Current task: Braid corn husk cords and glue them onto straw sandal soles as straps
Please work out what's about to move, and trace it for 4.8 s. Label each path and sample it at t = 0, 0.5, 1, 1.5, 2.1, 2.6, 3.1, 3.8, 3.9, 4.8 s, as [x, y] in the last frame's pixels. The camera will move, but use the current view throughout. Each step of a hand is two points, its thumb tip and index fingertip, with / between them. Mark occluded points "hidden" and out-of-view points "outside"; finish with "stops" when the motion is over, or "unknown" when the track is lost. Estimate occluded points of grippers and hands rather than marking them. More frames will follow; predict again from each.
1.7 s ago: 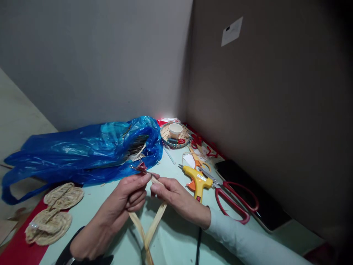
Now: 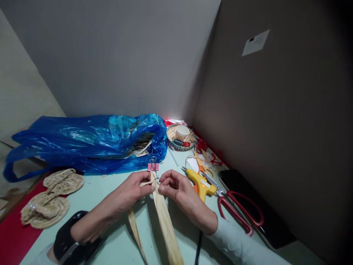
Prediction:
corn husk strips held by a pink binder clip: [159, 202] [160, 202] [157, 204] [157, 205] [157, 206] [160, 208] [159, 203] [147, 182] [147, 182] [168, 197]
left hand: [162, 187]/[164, 187] [162, 185]/[161, 187] [160, 192]/[165, 184] [161, 192]/[158, 183] [161, 192]/[159, 184] [162, 191]/[161, 184] [161, 188]/[156, 187] [147, 165]/[146, 171] [144, 163]/[143, 167] [166, 176]/[165, 173]
right hand: [156, 188]/[161, 183] [158, 186]/[161, 183] [158, 187]/[160, 182] [152, 191]/[159, 186] [156, 195]/[160, 189] [159, 195]/[161, 191] [161, 179]/[163, 185] [162, 182]/[169, 189] [165, 181]/[172, 188] [155, 185]/[155, 179]

